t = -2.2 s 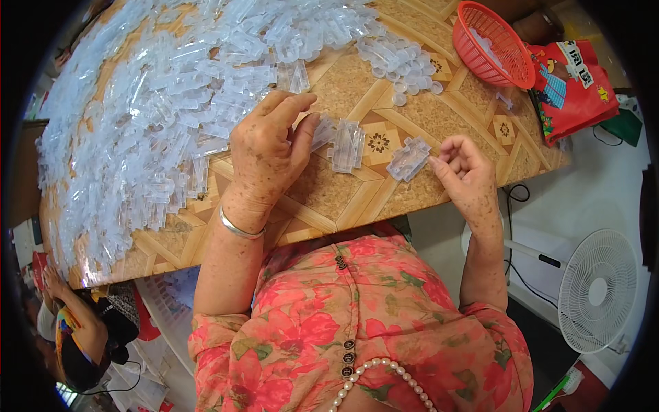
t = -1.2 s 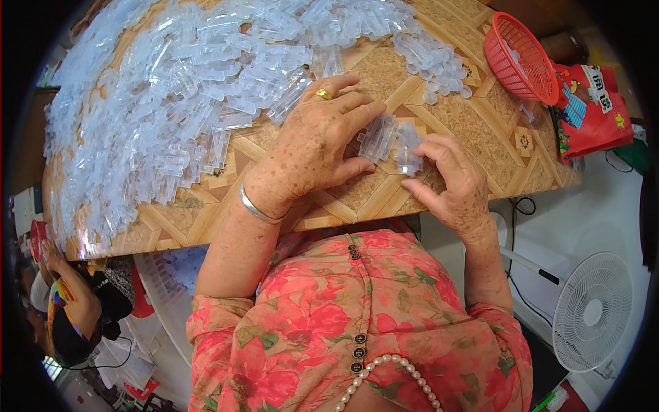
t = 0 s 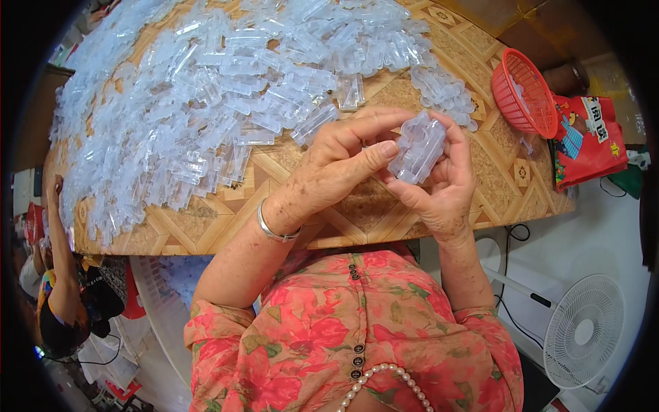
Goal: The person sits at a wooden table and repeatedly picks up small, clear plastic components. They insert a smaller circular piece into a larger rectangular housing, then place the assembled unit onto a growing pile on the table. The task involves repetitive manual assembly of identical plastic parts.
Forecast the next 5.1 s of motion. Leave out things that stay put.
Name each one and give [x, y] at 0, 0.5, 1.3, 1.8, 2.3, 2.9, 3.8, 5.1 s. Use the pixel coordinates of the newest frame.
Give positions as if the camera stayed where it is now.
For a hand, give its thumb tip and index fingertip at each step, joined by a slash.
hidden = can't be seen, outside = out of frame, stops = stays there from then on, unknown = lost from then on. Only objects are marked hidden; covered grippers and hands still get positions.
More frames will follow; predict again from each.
clear plastic housing half with round hole: [421, 150] [415, 152] [408, 156] [408, 161] [415, 157] [413, 154] [418, 152] [413, 154]
clear rectangular plastic housing half: [409, 145] [410, 149] [405, 158] [405, 163] [413, 160] stops
left hand: [396, 151]/[409, 112] [403, 161]/[416, 119] [399, 153]/[418, 130] [399, 160]/[417, 132] [399, 159]/[419, 137] [398, 155]/[417, 130] [403, 153]/[422, 127] [397, 149]/[416, 136]
right hand: [388, 183]/[429, 111] [382, 193]/[425, 117] [382, 186]/[420, 120] [384, 188]/[420, 123] [383, 186]/[428, 120] [383, 180]/[424, 117] [385, 172]/[433, 118] [378, 180]/[425, 119]

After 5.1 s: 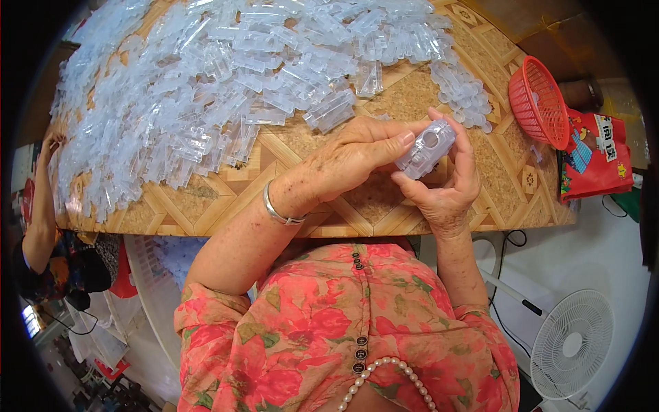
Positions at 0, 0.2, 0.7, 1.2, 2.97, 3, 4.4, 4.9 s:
clear plastic housing half with round hole: [426, 148] [426, 148] [424, 147] [427, 146] [416, 164] [415, 164] [414, 161] [416, 166]
clear rectangular plastic housing half: [425, 151] [425, 151] [423, 150] [426, 149] [416, 167] [415, 167] [413, 164] [416, 169]
small round clear plastic piece: hidden hidden hidden hidden [455, 146] [456, 148] [434, 166] hidden
left hand: [414, 141]/[432, 130] [415, 146]/[432, 130] [417, 147]/[434, 128] [421, 168]/[432, 130] [405, 179]/[418, 147] [404, 180]/[417, 148] [410, 177]/[405, 142] [425, 171]/[413, 151]
right hand: [389, 172]/[443, 115] [390, 173]/[441, 115] [388, 173]/[437, 114] [388, 169]/[439, 114] [455, 150]/[456, 133] [455, 153]/[457, 136] [435, 165]/[437, 140] [427, 158]/[417, 149]

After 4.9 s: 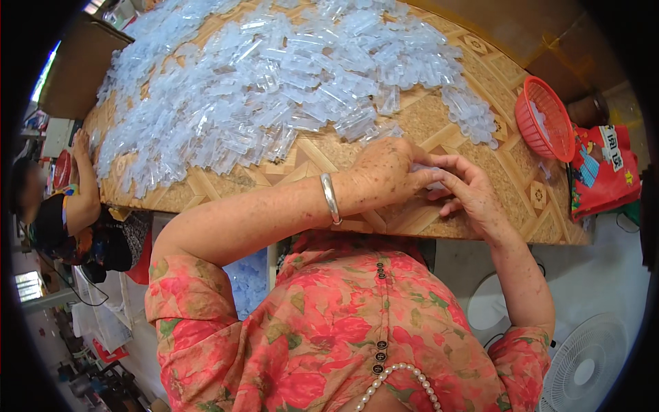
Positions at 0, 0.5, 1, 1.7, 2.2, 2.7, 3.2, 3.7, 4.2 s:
clear plastic housing half with round hole: [428, 177] [429, 181] [428, 182] [226, 248] hidden hidden hidden hidden hidden
clear rectangular plastic housing half: [428, 179] [429, 183] [428, 184] [226, 250] hidden hidden hidden hidden hidden
clear rectangular plastic housing half: [385, 134] [385, 134] [385, 134] [385, 134] [385, 134] [385, 134] [397, 138] [411, 148] [406, 137]
left hand: [435, 179]/[427, 164] [437, 188]/[423, 178] [438, 187]/[421, 177] [226, 240]/[221, 225] [343, 158]/[345, 132] [391, 139]/[385, 111] [393, 159]/[390, 130] [403, 160]/[409, 139] [411, 155]/[403, 123]
right hand: [438, 169]/[431, 164] [435, 175]/[433, 174] [433, 175]/[433, 172] [441, 174]/[433, 168] [442, 176]/[437, 170] [450, 152]/[446, 146] [449, 52]/[451, 39] [433, 51]/[436, 37] [438, 51]/[442, 31]

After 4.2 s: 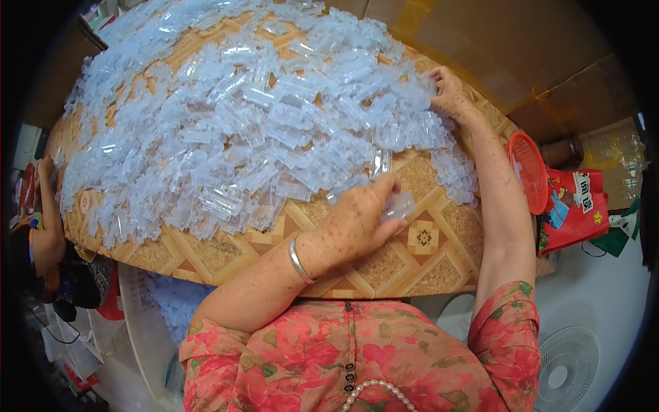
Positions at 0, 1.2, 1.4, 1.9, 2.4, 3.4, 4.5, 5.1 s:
clear rectangular plastic housing half: [397, 206] [397, 193] [397, 191] [388, 176] [385, 169] [400, 192] [395, 189] [388, 187]
clear rectangular plastic housing half: [430, 87] [422, 204] [427, 202] [427, 191] [401, 215] hidden [373, 223] [373, 223]
left hand: [398, 220]/[393, 189] [388, 181]/[402, 171] [385, 176]/[400, 169] [374, 162]/[389, 157] [379, 170]/[385, 154] [390, 198]/[396, 171] [387, 185]/[392, 173] [385, 172]/[391, 165]
right hand: [423, 96]/[430, 74] [394, 221]/[427, 170] [408, 217]/[427, 171] [447, 189]/[424, 172] [416, 200]/[404, 189] [376, 45]/[370, 26] [402, 138]/[405, 109] [426, 181]/[426, 160]

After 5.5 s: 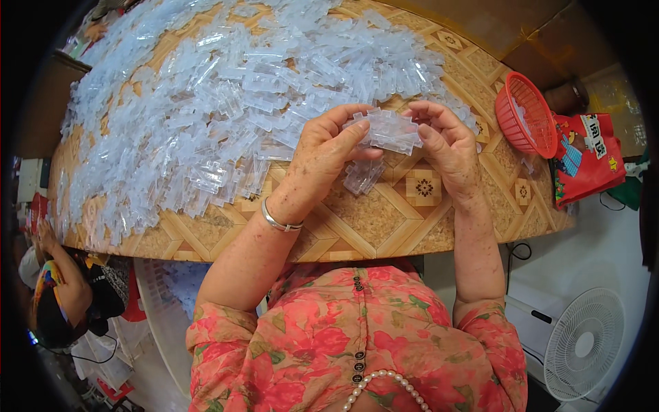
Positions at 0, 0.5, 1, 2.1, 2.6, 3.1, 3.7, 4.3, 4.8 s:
clear rectangular plastic housing half: [379, 130] [370, 118] [369, 122] [363, 163] [361, 176] stops
clear rectangular plastic housing half: [397, 134] [422, 112] [410, 122] [369, 193] [381, 208] stops
clear rectangular plastic housing half: hidden hidden hidden hidden hidden hidden [329, 16] [387, 119] [390, 160]
left hand: [367, 119]/[375, 110] [349, 107]/[367, 102] [349, 107]/[368, 106] [360, 155]/[357, 143] [327, 184]/[326, 177] [343, 189]/[337, 182] [357, 163]/[356, 154] [372, 140]/[357, 110] [378, 165]/[372, 149]
right hand: [411, 132]/[408, 106] [439, 123]/[439, 99] [433, 127]/[428, 105] [382, 174]/[372, 142] [395, 189]/[387, 167] [335, 25]/[343, 13] [323, 7]/[331, 9] [398, 111]/[397, 105] [395, 142]/[391, 138]

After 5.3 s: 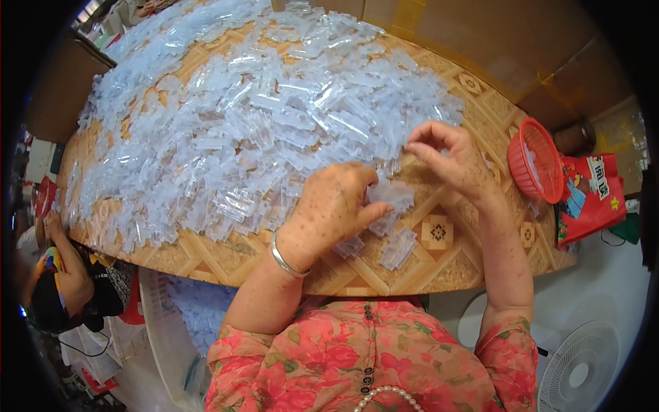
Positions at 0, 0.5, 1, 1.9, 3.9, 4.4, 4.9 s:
clear rectangular plastic housing half: hidden hidden hidden [404, 131] [391, 127] [405, 165] [404, 197]
left hand: [380, 204]/[370, 185] [388, 195]/[378, 175] [387, 193]/[381, 172] [377, 183]/[368, 161] [379, 178]/[368, 154] [396, 169]/[391, 149] [407, 221]/[406, 189]
right hand: [411, 145]/[410, 141] [341, 58]/[349, 40] [342, 66]/[346, 49] [410, 110]/[416, 115] [412, 112]/[399, 105] [425, 164]/[415, 151] [413, 169]/[406, 164]

